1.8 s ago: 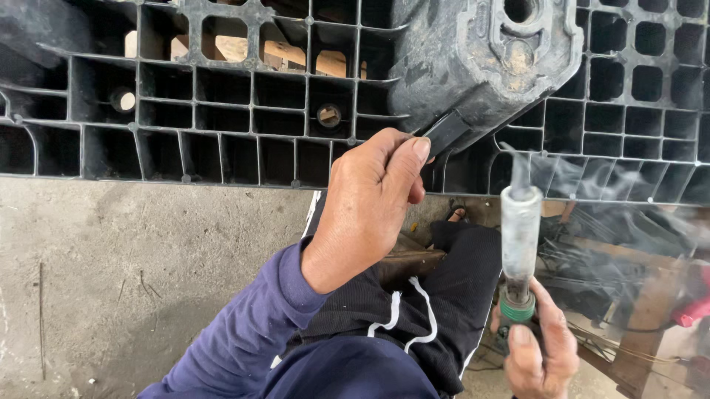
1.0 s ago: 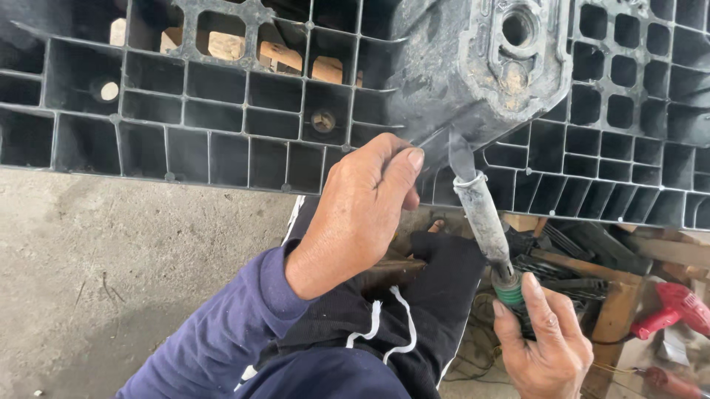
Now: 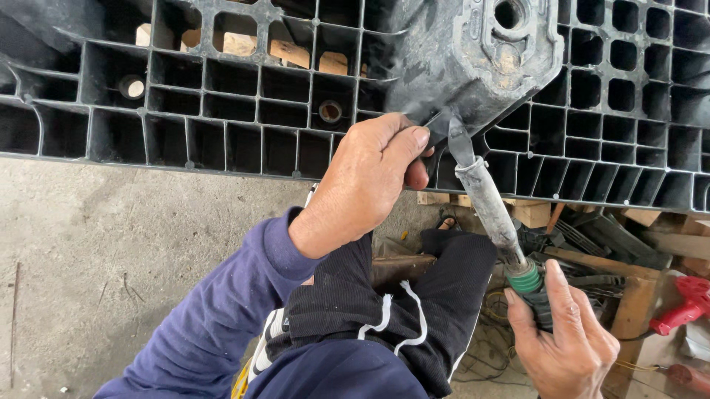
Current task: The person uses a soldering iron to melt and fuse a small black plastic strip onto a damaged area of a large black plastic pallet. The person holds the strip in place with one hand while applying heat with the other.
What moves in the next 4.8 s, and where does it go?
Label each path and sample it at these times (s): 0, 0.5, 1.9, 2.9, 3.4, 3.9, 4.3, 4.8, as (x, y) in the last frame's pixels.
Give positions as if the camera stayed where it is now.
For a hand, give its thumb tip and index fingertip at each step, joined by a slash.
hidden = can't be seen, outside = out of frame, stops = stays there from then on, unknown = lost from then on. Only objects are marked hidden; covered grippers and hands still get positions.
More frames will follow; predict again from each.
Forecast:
soldering iron with green collar: (505, 241) (506, 236) (501, 235) (507, 231) (486, 255) (483, 251) (499, 259) (487, 276)
left hand: (419, 132)/(424, 157) (420, 130)/(424, 151) (424, 130)/(428, 153) (421, 133)/(423, 153) (420, 134)/(419, 153) (417, 133)/(413, 147) (414, 132)/(415, 148) (410, 138)/(416, 139)
right hand: (514, 288)/(555, 258) (515, 285)/(560, 257) (507, 279)/(540, 255) (515, 275)/(536, 242) (481, 330)/(465, 293) (484, 335)/(479, 297) (566, 363)/(509, 316) (464, 378)/(510, 327)

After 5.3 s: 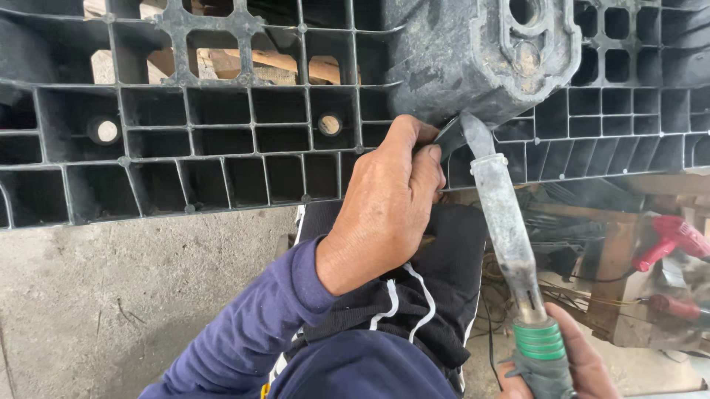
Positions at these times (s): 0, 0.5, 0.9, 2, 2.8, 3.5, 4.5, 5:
soldering iron with green collar: (518, 266) (506, 270) (508, 271) (501, 256) (484, 257) (488, 248) (481, 254) (477, 255)
right hand: (508, 372)/(546, 317) (490, 379)/(539, 324) (491, 368)/(554, 328) (527, 363)/(533, 297) (487, 338)/(502, 284) (491, 334)/(506, 276) (470, 338)/(506, 279) (462, 332)/(507, 281)

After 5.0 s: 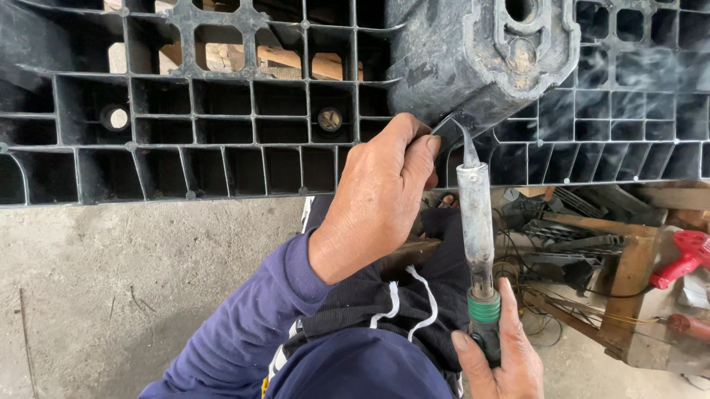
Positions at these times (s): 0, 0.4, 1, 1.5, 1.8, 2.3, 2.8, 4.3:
soldering iron with green collar: (479, 257) (481, 259) (484, 246) (488, 246) (489, 249) (490, 250) (481, 256) (478, 250)
right hand: (460, 333)/(509, 284) (463, 334)/(510, 284) (474, 312)/(506, 258) (478, 311)/(506, 259) (478, 313)/(505, 262) (476, 320)/(507, 266) (462, 327)/(507, 278) (462, 323)/(499, 273)

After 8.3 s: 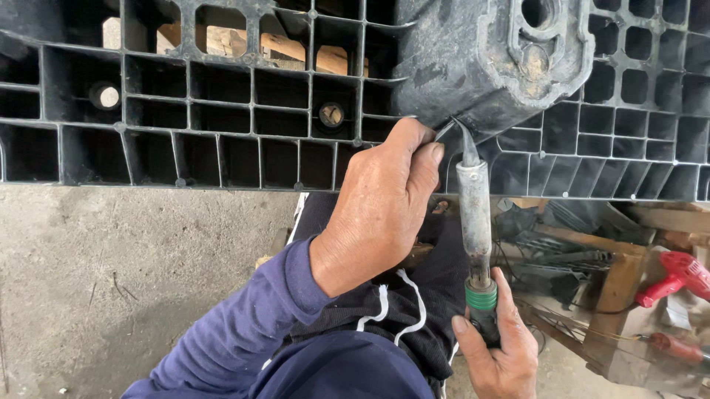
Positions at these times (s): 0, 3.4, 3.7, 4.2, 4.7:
soldering iron with green collar: (478, 252) (447, 226) (449, 227) (460, 230) (472, 233)
small black plastic strip: (443, 132) hidden hidden outside hidden
right hand: (459, 320)/(498, 273) (430, 277)/(447, 243) (437, 280)/(450, 245) (455, 280)/(465, 244) (469, 282)/(481, 244)

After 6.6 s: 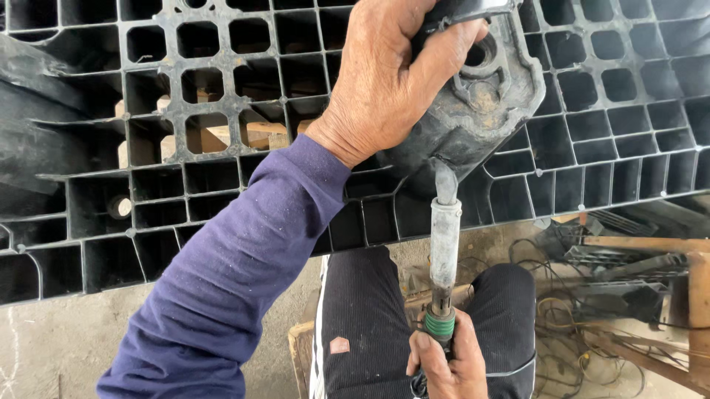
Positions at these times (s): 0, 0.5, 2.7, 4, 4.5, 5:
soldering iron with green collar: (443, 282) (449, 273) (433, 276) (437, 276) (446, 274) (480, 268)
left hand: (478, 25)/(476, 14) (476, 32)/(478, 20) (458, 48)/(455, 47) unknown
right hand: (423, 330)/(429, 311) (428, 330)/(435, 308) (408, 332)/(407, 317) (419, 329)/(420, 305) (429, 332)/(428, 312) (484, 329)/(478, 298)

